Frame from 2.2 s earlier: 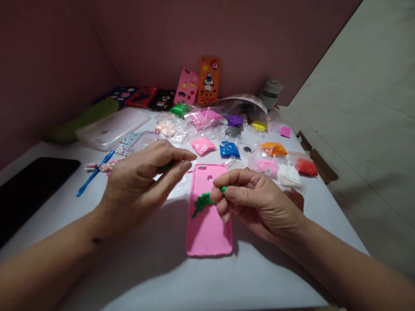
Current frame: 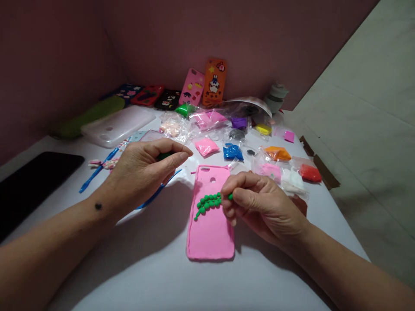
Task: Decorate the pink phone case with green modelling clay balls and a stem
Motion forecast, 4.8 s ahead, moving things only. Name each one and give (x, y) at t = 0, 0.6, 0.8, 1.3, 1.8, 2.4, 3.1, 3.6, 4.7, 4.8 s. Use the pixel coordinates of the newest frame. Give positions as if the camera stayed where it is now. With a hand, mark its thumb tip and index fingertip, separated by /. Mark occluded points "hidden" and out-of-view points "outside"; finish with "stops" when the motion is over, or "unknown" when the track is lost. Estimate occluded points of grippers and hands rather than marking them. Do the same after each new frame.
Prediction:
green clay lump: (163, 156) (165, 158) (165, 160) (174, 170) (173, 168) (176, 173) (184, 190) hidden hidden hidden
small green clay ball: (231, 197) (232, 191) (235, 190) (226, 191) (229, 193) (230, 193) (212, 196) (200, 207) stops
left hand: (188, 155)/(191, 163) (189, 156)/(192, 163) (192, 158)/(194, 168) (198, 171)/(202, 180) (197, 169)/(201, 176) (202, 175)/(208, 177) (207, 194)/(212, 203) (189, 202)/(198, 217) (186, 201)/(197, 213) (187, 202)/(196, 214)
right hand: (229, 188)/(228, 193) (231, 183)/(226, 186) (235, 176)/(228, 193) (225, 186)/(219, 185) (227, 186)/(221, 191) (227, 187)/(230, 190) (224, 177)/(219, 175) (235, 171)/(230, 159) (227, 175)/(221, 161) (227, 176)/(221, 161)

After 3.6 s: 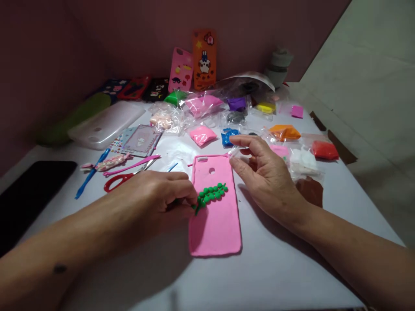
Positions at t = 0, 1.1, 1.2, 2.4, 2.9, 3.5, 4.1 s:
green clay lump: hidden hidden hidden hidden (169, 174) (193, 187) (199, 197)
left hand: (185, 198)/(198, 211) (183, 196)/(196, 207) (184, 196)/(195, 208) (188, 197)/(195, 210) (184, 179)/(188, 190) (204, 189)/(219, 167) (214, 209)/(227, 176)
right hand: (233, 158)/(226, 145) (225, 163)/(217, 149) (225, 164)/(217, 148) (225, 165)/(217, 149) (226, 164)/(218, 146) (215, 200)/(205, 189) (211, 198)/(206, 216)

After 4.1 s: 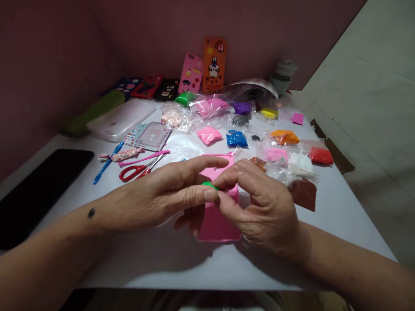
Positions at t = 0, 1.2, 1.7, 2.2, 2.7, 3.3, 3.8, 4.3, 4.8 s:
green clay lump: (209, 186) (208, 192) (227, 162) (214, 185) (208, 194) (188, 159) (185, 180) hidden hidden
small green clay ball: hidden hidden hidden hidden hidden (227, 163) (213, 183) (214, 187) (224, 170)
left hand: (222, 195)/(232, 171) (224, 182)/(210, 196) unknown
right hand: (219, 187)/(215, 200) (220, 189)/(211, 193) (238, 169)/(232, 168) (223, 184)/(219, 185) (225, 172)/(232, 168) (224, 163)/(225, 160) (208, 192)/(220, 182) (206, 192)/(218, 186) (217, 168)/(217, 169)

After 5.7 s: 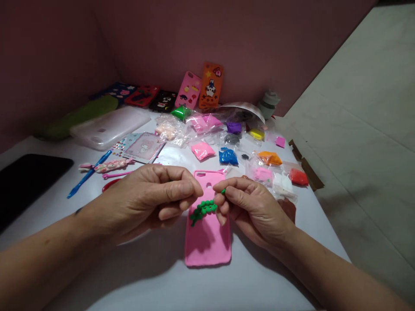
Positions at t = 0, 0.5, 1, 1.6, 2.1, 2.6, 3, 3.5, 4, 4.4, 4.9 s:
small green clay ball: (224, 192) (223, 195) (222, 198) (223, 191) (226, 191) (227, 191) (225, 192) (231, 185) (230, 190) (224, 198) (218, 205)
left hand: (209, 188)/(193, 205) (207, 202)/(204, 196) (211, 197)/(201, 198) (214, 187)/(197, 202) (207, 201)/(208, 196) (207, 194)/(190, 204) (203, 210)/(199, 214) (205, 204)/(189, 214) (201, 201)/(193, 210) (197, 186)/(172, 198) (193, 180)/(169, 196)
right hand: (221, 187)/(217, 188) (221, 191)/(218, 190) (218, 202)/(219, 195) (221, 192)/(221, 187) (219, 197)/(222, 190) (223, 188)/(220, 189) (220, 194)/(224, 189) (227, 185)/(228, 181) (226, 186)/(230, 192) (220, 197)/(224, 195) (211, 223)/(203, 229)

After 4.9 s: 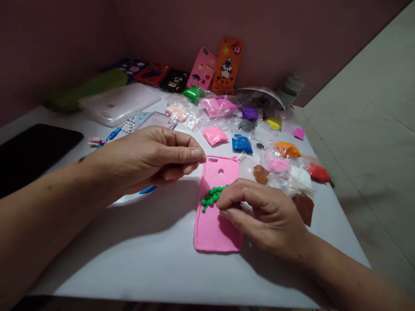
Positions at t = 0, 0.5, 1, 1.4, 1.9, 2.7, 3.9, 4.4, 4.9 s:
small green clay ball: (236, 190) (228, 197) (221, 204) (219, 207) (219, 209) hidden hidden hidden hidden
left hand: (208, 161)/(183, 174) (213, 166)/(189, 174) (211, 165)/(192, 174) (212, 166)/(199, 175) (211, 166)/(197, 175) (214, 161)/(196, 167) (213, 163)/(195, 169) (215, 163)/(196, 171) (216, 164)/(195, 171)
right hand: (224, 209)/(216, 213) (221, 208)/(212, 213) (221, 206)/(209, 206) (221, 208)/(212, 208) (217, 208)/(217, 215) (220, 209)/(211, 220) (221, 199)/(214, 202) (227, 200)/(218, 205) (221, 203)/(212, 208)

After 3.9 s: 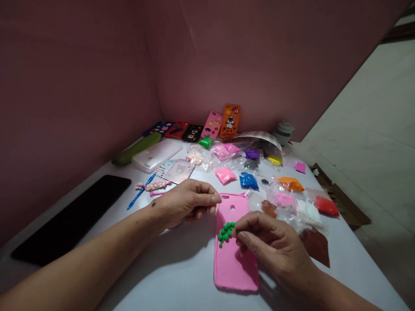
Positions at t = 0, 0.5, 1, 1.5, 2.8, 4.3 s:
right hand: (237, 232)/(231, 234) (242, 232)/(235, 236) (237, 235)/(230, 239) (242, 236)/(236, 240) (239, 232)/(232, 235) (232, 242)/(223, 249)

